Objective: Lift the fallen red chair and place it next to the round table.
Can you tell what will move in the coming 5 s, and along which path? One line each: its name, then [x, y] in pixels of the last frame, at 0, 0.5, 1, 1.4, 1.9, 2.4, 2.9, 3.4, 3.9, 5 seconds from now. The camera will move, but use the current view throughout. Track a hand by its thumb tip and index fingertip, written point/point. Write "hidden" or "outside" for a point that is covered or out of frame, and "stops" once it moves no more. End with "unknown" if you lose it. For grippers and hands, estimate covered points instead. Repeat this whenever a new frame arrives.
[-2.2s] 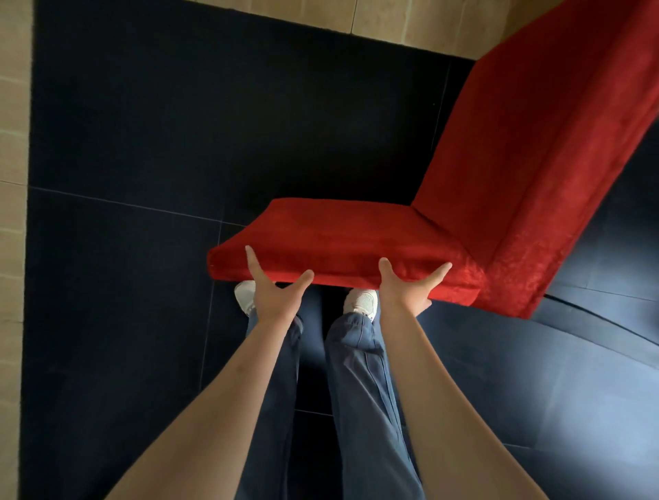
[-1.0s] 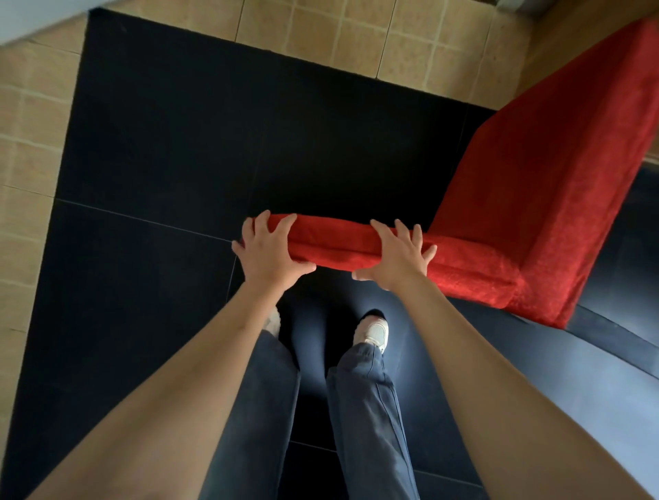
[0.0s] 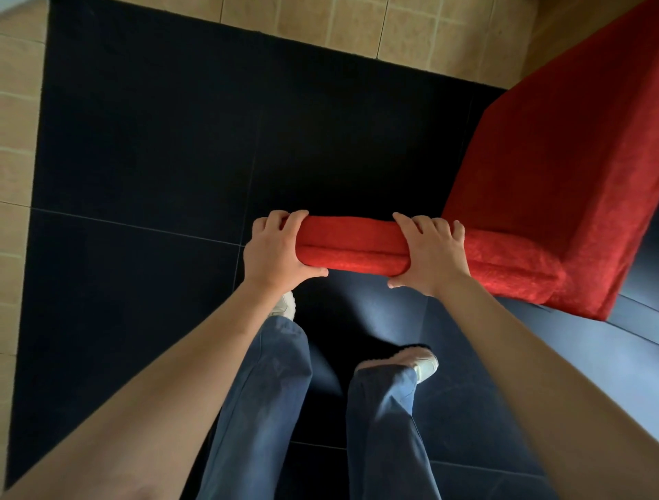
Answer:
red fabric-covered chair: [510, 225] [507, 226] [483, 224] [480, 225] [492, 215] [500, 210] [550, 204] [639, 224] outside hidden
left hand: [329, 273]/[305, 214] [319, 272]/[303, 211] [303, 272]/[291, 215] [307, 272]/[295, 219] [300, 265]/[286, 211] [297, 260]/[285, 203] [291, 252]/[283, 174] [316, 273]/[314, 224] [349, 292]/[371, 167] unknown
right hand: [385, 282]/[398, 211] [373, 277]/[396, 214] [340, 271]/[349, 210] [345, 269]/[361, 226] [346, 262]/[367, 228] [347, 261]/[368, 220] [373, 257]/[397, 211] [412, 283]/[439, 223] [474, 322]/[540, 246] outside

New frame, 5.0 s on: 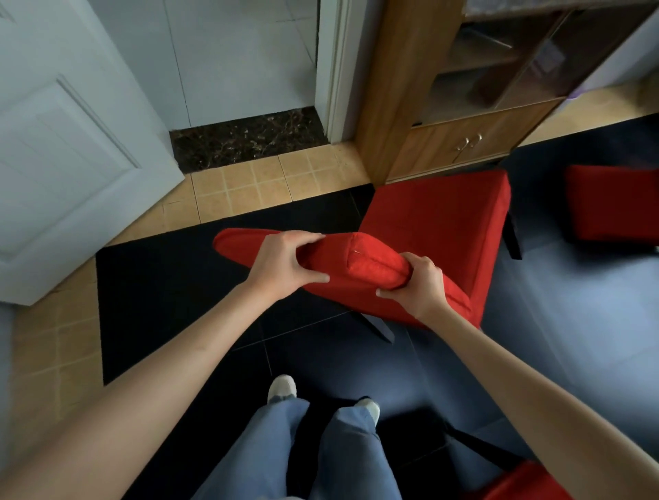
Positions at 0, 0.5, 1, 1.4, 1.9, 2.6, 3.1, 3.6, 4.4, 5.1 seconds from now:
red fabric-covered chair: [396, 253] [427, 270] [458, 283] [477, 289] [513, 304] [556, 321] [533, 317] [515, 300] [449, 239] [470, 251]
left hand: [330, 281]/[324, 235] [364, 302]/[352, 251] [418, 322]/[401, 268] [395, 320]/[396, 270] [460, 346]/[462, 292] [484, 355]/[490, 301] [474, 342]/[494, 299] [449, 315]/[472, 279] [386, 231]/[419, 204] [447, 262]/[476, 219]
right hand: [375, 292]/[392, 262] [418, 313]/[433, 277] [464, 335]/[477, 286] [500, 351]/[511, 301] [564, 382]/[581, 311] [617, 418]/[653, 352] [555, 441]/[593, 395] [524, 412]/[566, 374] [432, 317]/[482, 299] [475, 344]/[530, 325]

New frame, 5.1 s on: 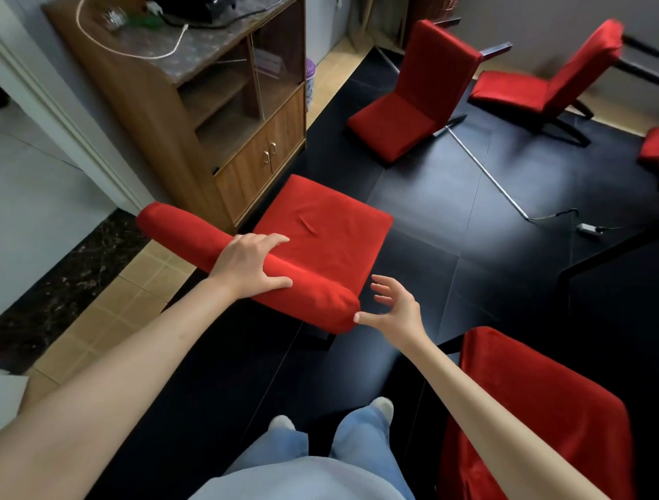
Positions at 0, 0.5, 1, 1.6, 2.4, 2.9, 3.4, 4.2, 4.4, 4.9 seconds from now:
red fabric-covered chair: [299, 263] [272, 290] [272, 290] [272, 290] [272, 290] hidden hidden hidden hidden hidden
left hand: [291, 283]/[285, 239] [414, 225]/[404, 199] [450, 153]/[438, 135] [470, 80]/[461, 68] [466, 51]/[456, 45] [439, 43]/[430, 41] [426, 81]/[415, 82] [412, 135]/[399, 139] [410, 139]/[396, 144] [406, 139]/[395, 149]
right hand: [349, 320]/[370, 277] [463, 259]/[473, 233] [496, 169]/[503, 157] [509, 89]/[516, 83] [496, 47]/[496, 43] [461, 43]/[461, 42] [444, 78]/[442, 78] [422, 126]/[425, 123] [421, 129]/[426, 124] [417, 131]/[431, 126]

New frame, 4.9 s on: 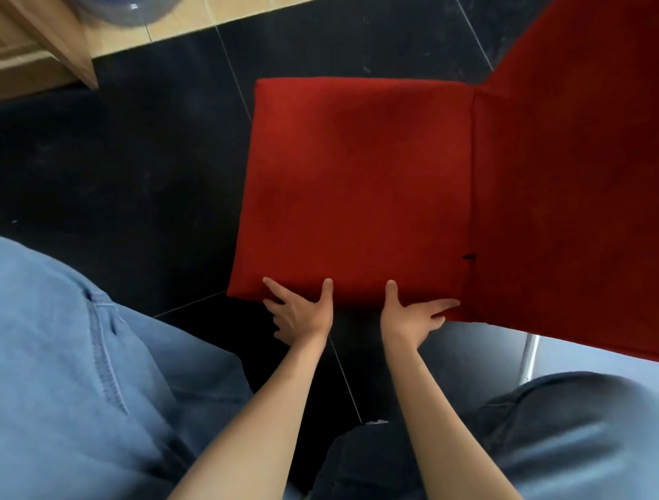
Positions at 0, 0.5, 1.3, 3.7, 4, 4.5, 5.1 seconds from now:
red fabric-covered chair: [472, 201] [473, 199] [473, 203] [450, 190] [420, 206] [347, 183] [369, 84]
left hand: [328, 279]/[262, 279] [330, 270]/[261, 293] [325, 261]/[261, 297] [244, 245]/[136, 296] [187, 262]/[51, 311] [74, 258]/outside [59, 166]/outside
right hand: [390, 280]/[456, 302] [395, 266]/[462, 308] [393, 267]/[464, 313] [352, 250]/[461, 301] [303, 274]/[425, 338] [219, 267]/[366, 327] [191, 174]/[391, 203]

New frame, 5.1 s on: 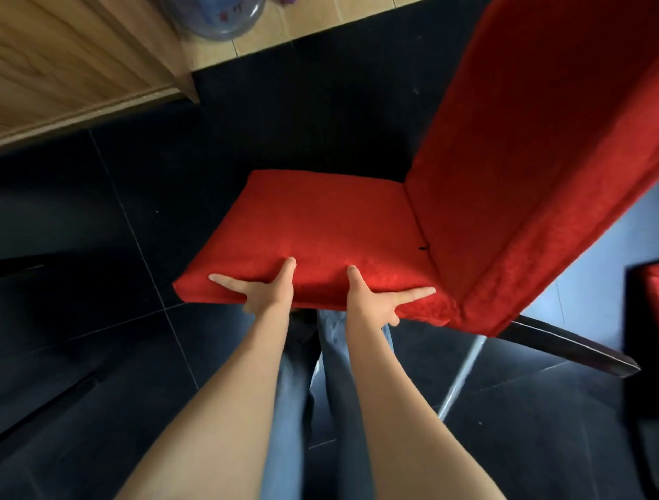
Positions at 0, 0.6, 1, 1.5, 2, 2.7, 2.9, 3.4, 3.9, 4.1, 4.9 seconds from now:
red fabric-covered chair: [432, 237] [460, 174] [470, 141] [478, 125] [470, 114] [432, 103] [432, 111] [432, 114] [429, 114] [431, 112] [445, 70]
left hand: [290, 256]/[209, 280] [302, 187]/[216, 207] [308, 157]/[219, 174] [308, 137]/[220, 152] [307, 146]/[226, 141] [249, 193]/[227, 136] [246, 195]/[228, 134] [241, 195]/[224, 133] [236, 196]/[222, 132] [234, 197]/[222, 137] [228, 159]/[210, 100]
right hand: [350, 266]/[435, 291] [370, 196]/[457, 214] [377, 165]/[464, 181] [379, 145]/[465, 158] [363, 155]/[434, 147] [298, 206]/[313, 127] [295, 205]/[302, 125] [308, 204]/[318, 130] [304, 201]/[312, 140] [309, 197]/[320, 153] [312, 171]/[334, 130]

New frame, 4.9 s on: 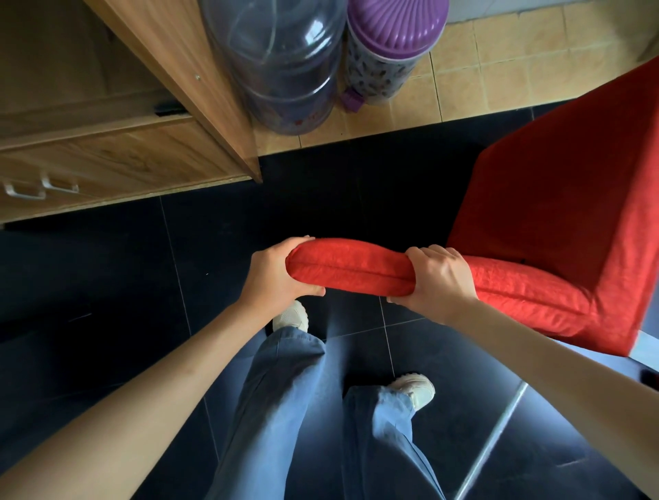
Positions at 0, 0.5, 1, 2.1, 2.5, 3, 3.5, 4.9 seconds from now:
red fabric-covered chair: [525, 263] [590, 260] outside outside outside outside outside hidden
left hand: [326, 295]/[315, 241] [353, 277]/[343, 218] [361, 264]/[360, 163] outside outside unknown
right hand: [390, 303]/[414, 272] [417, 283]/[447, 244] [441, 289]/[477, 241] outside outside outside outside unknown

